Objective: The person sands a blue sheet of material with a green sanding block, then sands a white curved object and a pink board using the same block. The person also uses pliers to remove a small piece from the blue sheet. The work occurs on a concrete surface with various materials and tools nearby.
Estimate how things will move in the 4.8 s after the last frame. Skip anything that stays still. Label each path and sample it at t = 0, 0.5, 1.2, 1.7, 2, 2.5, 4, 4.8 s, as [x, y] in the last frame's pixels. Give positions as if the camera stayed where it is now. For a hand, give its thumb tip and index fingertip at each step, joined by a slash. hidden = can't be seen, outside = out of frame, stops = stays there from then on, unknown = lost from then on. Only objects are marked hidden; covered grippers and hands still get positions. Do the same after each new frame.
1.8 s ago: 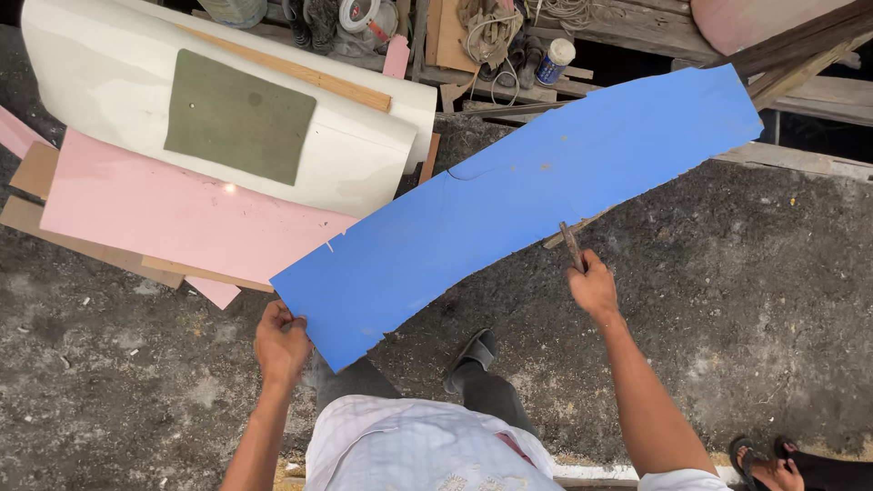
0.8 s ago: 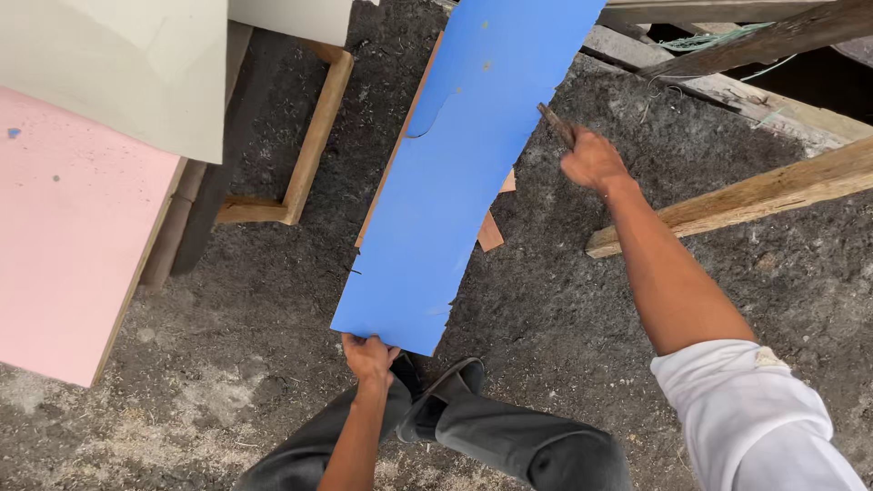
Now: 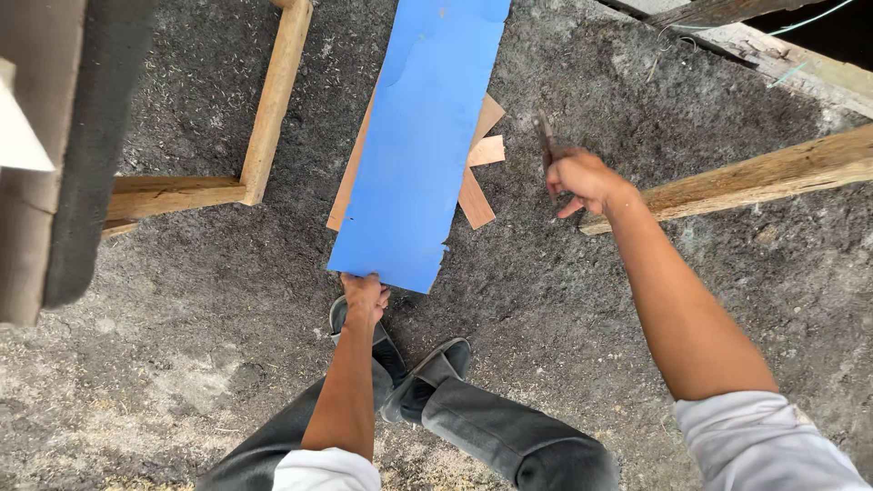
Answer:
long blue sheet: [430, 109] [423, 191] stops
metal pliers: [547, 145] [555, 341] [230, 423] outside outside outside outside outside
green sanding pad: outside outside outside outside outside outside outside [207, 104]
left hand: [375, 265]/[363, 261] [314, 372]/[284, 343] outside outside outside outside outside outside
right hand: [553, 182]/[543, 169] [553, 377]/[538, 334] outside/[232, 426] outside outside [139, 32]/outside outside [218, 75]/[311, 89]

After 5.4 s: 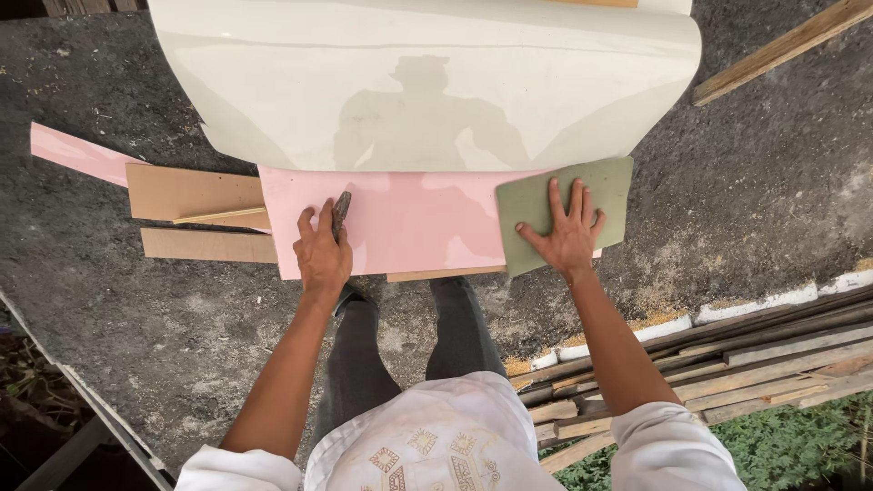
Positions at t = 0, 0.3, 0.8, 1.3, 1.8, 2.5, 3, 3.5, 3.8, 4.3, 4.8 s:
metal pliers: [338, 215] [323, 210] [219, 265] [236, 262] [333, 221] [361, 238] [362, 240] [357, 250] stops
green sanding pad: [563, 213] [510, 233] [336, 220] [328, 218] [530, 226] [572, 241] [580, 258] [523, 118] [604, 99] [679, 65] [624, 97]
left hand: [342, 232]/[332, 203] [324, 224]/[311, 199] [223, 271]/[207, 252] [233, 277]/[219, 255] [338, 234]/[329, 220] [367, 247]/[348, 236] [368, 248]/[347, 235] [387, 162]/[350, 82] [387, 158]/[360, 68] [394, 142]/[362, 56] [383, 143]/[348, 67]
right hand: [528, 222]/[567, 178] [470, 225]/[522, 198] [312, 200]/[368, 170] [298, 214]/[341, 173] [501, 210]/[556, 196] [506, 243]/[566, 204] [555, 241]/[590, 222] [462, 136]/[499, 80] [542, 77]/[598, 42] [638, 41]/[675, 17] [577, 92]/[638, 56]

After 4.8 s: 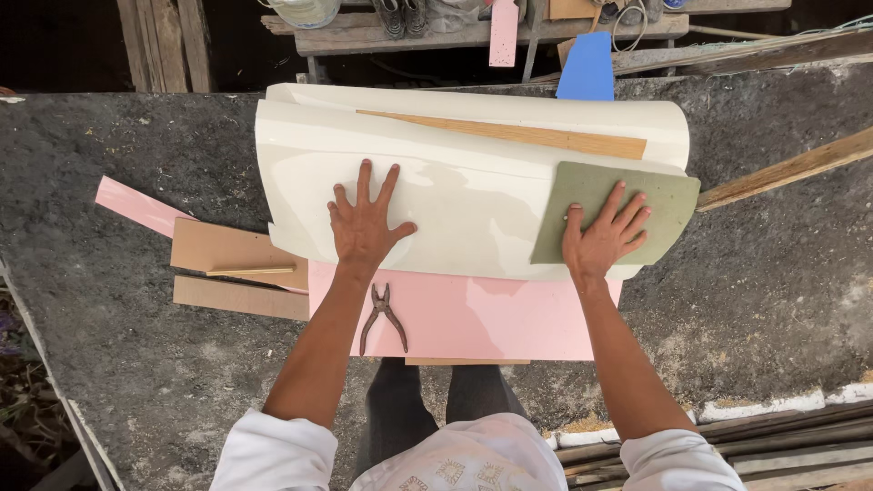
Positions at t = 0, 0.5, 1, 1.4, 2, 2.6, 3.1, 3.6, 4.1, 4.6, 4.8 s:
green sanding pad: [614, 214] [504, 200] [385, 187] [317, 148] [323, 211] [444, 185] [500, 189] [565, 186] [581, 178] [505, 189] [551, 200]
left hand: [411, 230]/[389, 170] [287, 211]/[239, 179] [253, 218]/[245, 188] [198, 182]/[247, 177] [200, 176]/[243, 171] [384, 242]/[338, 170] [401, 239]/[358, 165] [395, 236]/[348, 163] [394, 238]/[348, 169] [388, 245]/[338, 175] [371, 245]/[333, 183]
right hand: [575, 202]/[625, 178] [458, 195]/[499, 156] [338, 203]/[363, 151] [259, 166]/[280, 112] [285, 253]/[289, 205] [408, 216]/[434, 174] [451, 222]/[476, 175] [521, 211]/[546, 164] [538, 199]/[555, 158] [468, 216]/[483, 170] [496, 203]/[534, 166]

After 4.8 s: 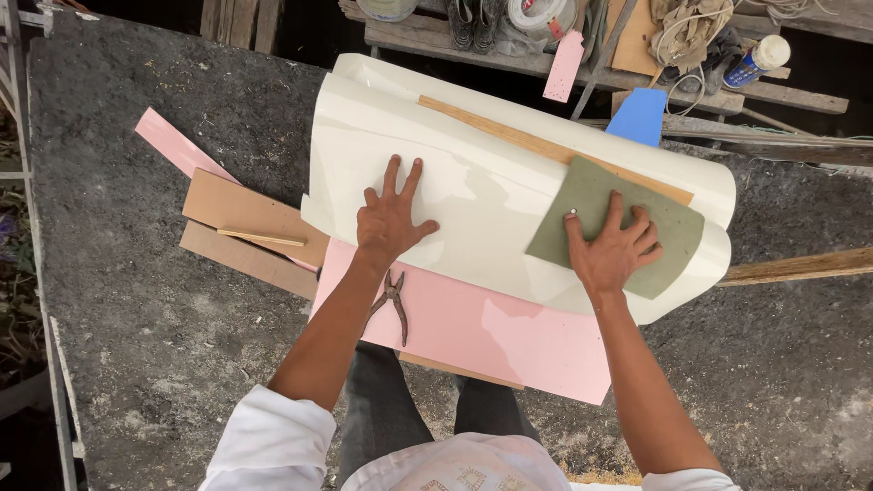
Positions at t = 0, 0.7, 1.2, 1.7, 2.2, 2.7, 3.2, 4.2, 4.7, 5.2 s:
green sanding pad: [617, 226] [383, 131] [387, 187] [637, 245] [586, 222] [537, 200] [680, 242] [731, 247] [674, 263] [586, 221]
left hand: [431, 231]/[411, 163] [322, 168]/[329, 146] [312, 137]/[326, 130] [460, 248]/[445, 174] [473, 263]/[465, 186] [475, 261]/[458, 186] stops
right hand: [562, 217]/[606, 191] [339, 141]/[361, 92] [345, 226]/[355, 177] [591, 218]/[645, 207] [533, 190]/[559, 164] [487, 167]/[506, 147] [620, 203]/[639, 184] [683, 251]/[716, 235] [602, 288]/[601, 260] [543, 252]/[571, 213]

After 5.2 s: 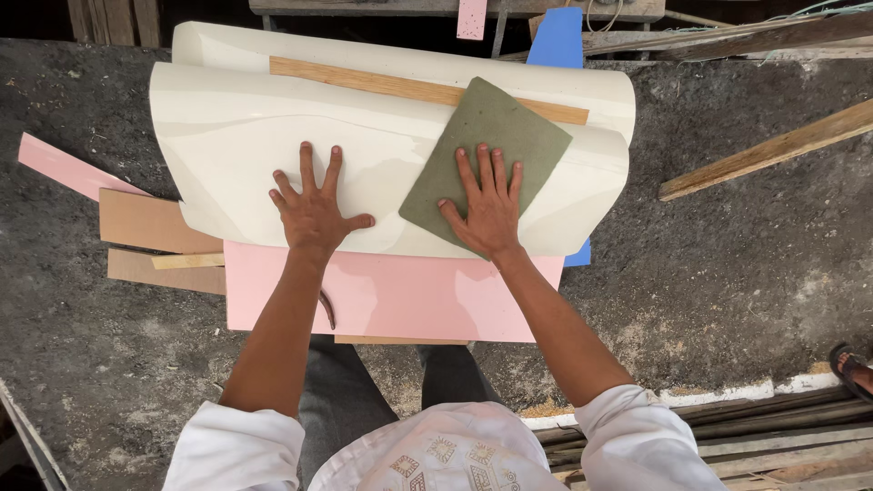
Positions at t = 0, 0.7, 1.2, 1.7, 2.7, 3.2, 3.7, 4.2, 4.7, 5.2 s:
metal pliers: [326, 304] [326, 304] [326, 304] [326, 304] [326, 304] [317, 272] [392, 297] [543, 300] [543, 283] [524, 264]
green sanding pad: [484, 166] [369, 144] [224, 128] [312, 180] [554, 242] [487, 295] [492, 297] [502, 293] [431, 297] [393, 293]
left hand: [378, 227]/[337, 152] [209, 189]/[173, 155] [145, 156]/[198, 152] [196, 152]/[199, 149] [380, 233]/[358, 164] [301, 307]/[284, 294] [382, 330]/[383, 323] [462, 270]/[446, 259] [383, 293]/[375, 288] [347, 290]/[334, 289]
right hand: [450, 209]/[469, 160] [328, 175]/[346, 111] [208, 199]/[217, 122] [267, 233]/[310, 180] [504, 257]/[569, 231] [458, 316]/[476, 287] [385, 335]/[379, 327] [550, 332]/[531, 304] [553, 308]/[534, 287] [521, 301]/[513, 278]

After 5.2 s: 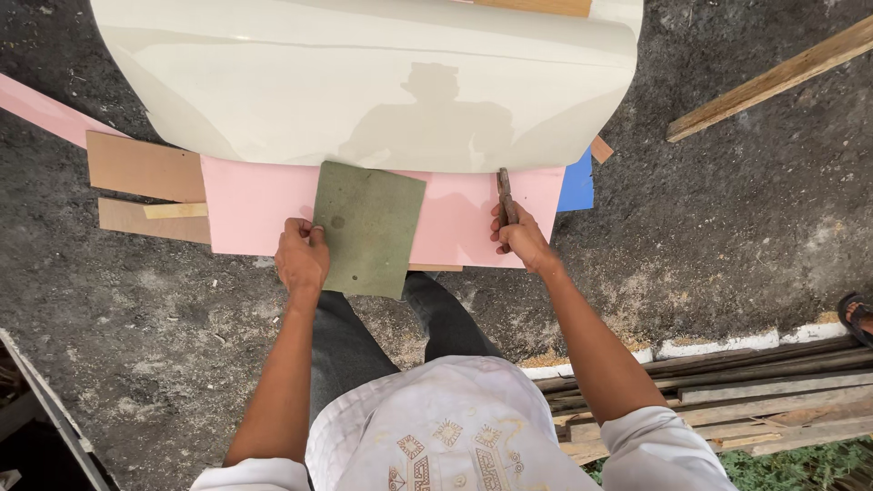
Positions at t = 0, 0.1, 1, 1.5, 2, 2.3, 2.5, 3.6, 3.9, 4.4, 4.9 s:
metal pliers: [506, 202] [511, 200] [524, 186] [518, 187] [519, 186] [516, 184] [520, 183] [542, 213] [546, 225] [524, 210] [524, 206]
green sanding pad: [366, 229] [367, 227] [364, 231] [341, 240] [286, 160] [364, 143] [311, 148] [137, 57] [197, 3] [464, 60] [358, 96]
white curved sheet: [368, 79] [368, 79] [388, 86] [374, 79] [378, 70] [368, 62] [373, 63] [414, 85] [411, 89] [385, 73] [397, 81]
left hand: [317, 225]/[303, 224] [338, 213]/[321, 211] [413, 177]/[397, 179] [354, 256]/[339, 229] [292, 175]/[246, 130] [383, 177]/[372, 134] [318, 176]/[304, 133] [172, 93]/[148, 40] [230, 53]/outside [439, 74]/[454, 39] [361, 119]/[361, 82]
right hand: [501, 239]/[494, 216] [502, 237]/[499, 216] [504, 225]/[503, 202] [502, 226]/[501, 202] [500, 228]/[500, 203] [497, 230]/[496, 201] [497, 230]/[496, 203] [519, 259]/[516, 231] [520, 267]/[521, 241] [509, 247]/[509, 225] [516, 247]/[515, 227]

